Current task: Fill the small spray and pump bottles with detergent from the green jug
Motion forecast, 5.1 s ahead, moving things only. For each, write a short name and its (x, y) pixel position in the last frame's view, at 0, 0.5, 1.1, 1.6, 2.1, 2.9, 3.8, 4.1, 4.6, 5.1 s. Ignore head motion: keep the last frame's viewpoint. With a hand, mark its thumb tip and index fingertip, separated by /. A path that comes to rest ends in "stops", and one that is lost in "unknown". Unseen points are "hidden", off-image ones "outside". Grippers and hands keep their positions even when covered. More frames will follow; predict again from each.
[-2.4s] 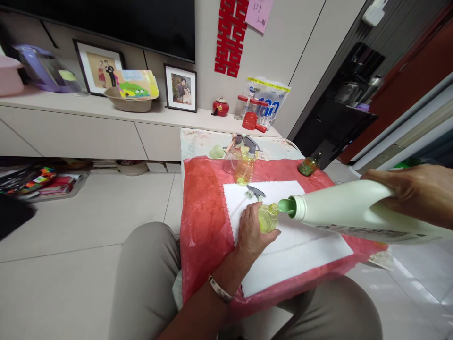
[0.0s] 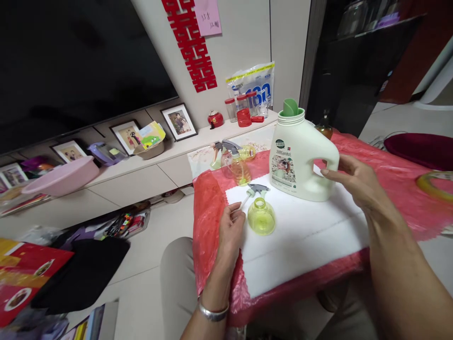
gray and green trigger spray head: (257, 189) (257, 190) (243, 179) (295, 181) (316, 173) (262, 193) (262, 195) (265, 196) stops
left hand: (244, 210)/(241, 205) (239, 212)/(241, 207) (226, 201)/(227, 205) (257, 203)/(256, 204) (260, 211)/(257, 195) (263, 209)/(255, 196) (265, 209)/(256, 196) (262, 208)/(255, 199) (262, 206)/(253, 199) (259, 205)/(253, 201)
right hand: (320, 170)/(323, 154) (370, 151)/(383, 134) (312, 179)/(310, 167) (298, 187)/(295, 165) (317, 179)/(322, 156) (271, 193)/(263, 184) (268, 194)/(263, 187) (285, 181)/(268, 185) (263, 206)/(259, 200) (262, 207)/(259, 203)

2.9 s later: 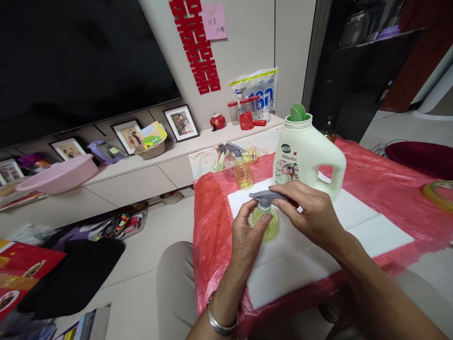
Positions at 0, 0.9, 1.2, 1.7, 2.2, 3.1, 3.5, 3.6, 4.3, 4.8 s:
left hand: (268, 215)/(260, 201) (270, 216)/(260, 201) (267, 214)/(259, 204) (267, 212)/(257, 204) (264, 211)/(258, 206) (258, 210)/(259, 205) (260, 211)/(258, 204) stops
right hand: (277, 199)/(270, 189) (275, 200)/(269, 193) (293, 187)/(274, 190) (269, 212)/(264, 205) (268, 213)/(264, 209) (266, 216)/(263, 209) (267, 214)/(267, 214) (268, 214)/(266, 212) (269, 215)/(265, 209) (269, 217)/(263, 209)

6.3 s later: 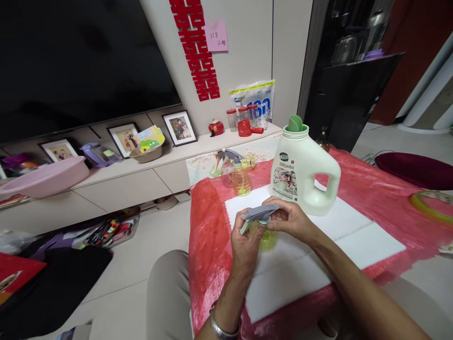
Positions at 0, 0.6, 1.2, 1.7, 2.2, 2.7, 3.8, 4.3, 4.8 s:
round yellow spray bottle: (267, 237) (267, 237) (267, 237) (267, 237) (266, 237) (266, 237) (266, 237) (266, 237) (262, 229)
left hand: (262, 222)/(254, 211) (262, 222)/(255, 211) (262, 221)/(255, 211) (259, 220)/(254, 210) (260, 221)/(255, 210) (262, 223)/(254, 211) (258, 220)/(255, 211) (259, 221)/(253, 212) (280, 233)/(270, 212)

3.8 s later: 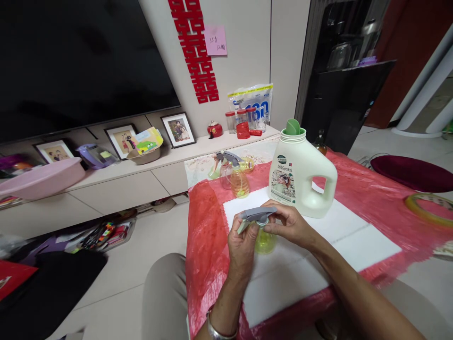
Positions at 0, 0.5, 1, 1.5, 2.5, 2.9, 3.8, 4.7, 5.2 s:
round yellow spray bottle: (264, 240) (264, 240) (261, 232) (261, 233) (254, 226) (259, 222) (264, 219) (375, 174) (332, 160)
gray and green trigger spray head: (257, 215) (257, 214) (261, 211) (259, 211) (236, 196) (244, 192) (272, 191) (408, 148) (345, 142)
left hand: (257, 223)/(254, 213) (257, 223)/(252, 214) (278, 236)/(269, 214) (276, 240)/(262, 214) (257, 226)/(241, 208) unknown
right hand: (263, 227)/(258, 219) (261, 228)/(258, 220) (264, 224)/(260, 215) (261, 227)/(260, 217) (262, 226)/(253, 203) (256, 241)/(257, 194) (260, 234)/(265, 193) (362, 175)/(381, 160) (331, 152)/(335, 149)

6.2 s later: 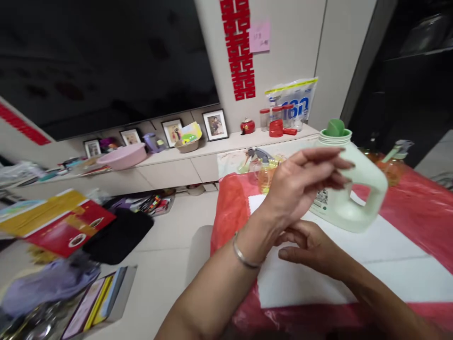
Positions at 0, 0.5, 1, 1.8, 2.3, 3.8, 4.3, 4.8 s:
ribbed yellow spray bottle: (267, 177) (267, 177) (267, 177) (267, 177) (267, 177) (273, 184) (283, 220) (280, 218)
gray and green trigger spray head: (262, 155) (262, 155) (262, 155) (262, 155) (262, 155) (262, 156) (283, 192) (281, 195)
left hand: (337, 169)/(337, 156) (335, 145)/(337, 132) (326, 182)/(345, 185) (322, 182)/(333, 187) (318, 180)/(329, 182) (272, 170)/(270, 167) (291, 215)/(286, 203) (294, 220)/(286, 205)
right hand: (279, 250)/(270, 234) (275, 244)/(267, 215) (274, 245)/(262, 216) (285, 224)/(277, 206) (282, 227)/(276, 207) (319, 199)/(312, 190) (289, 209)/(289, 204) (282, 208)/(285, 200)

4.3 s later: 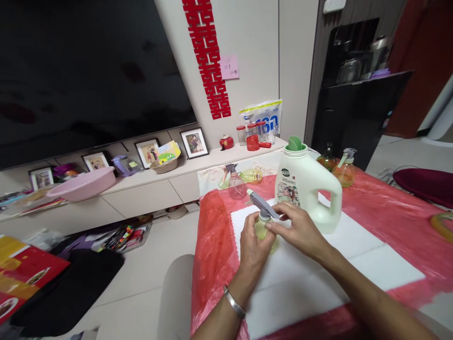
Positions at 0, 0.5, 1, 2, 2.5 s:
gray and green trigger spray head: (261, 205) (261, 207) (259, 212) (268, 213) (294, 195)
left hand: (271, 227)/(265, 216) (275, 231)/(266, 217) (273, 231)/(264, 216) (277, 233)/(266, 219) (277, 234)/(266, 219)
right hand: (268, 222)/(267, 216) (262, 222)/(264, 213) (266, 222)/(263, 193) (260, 225)/(264, 189) (283, 208)/(282, 187)

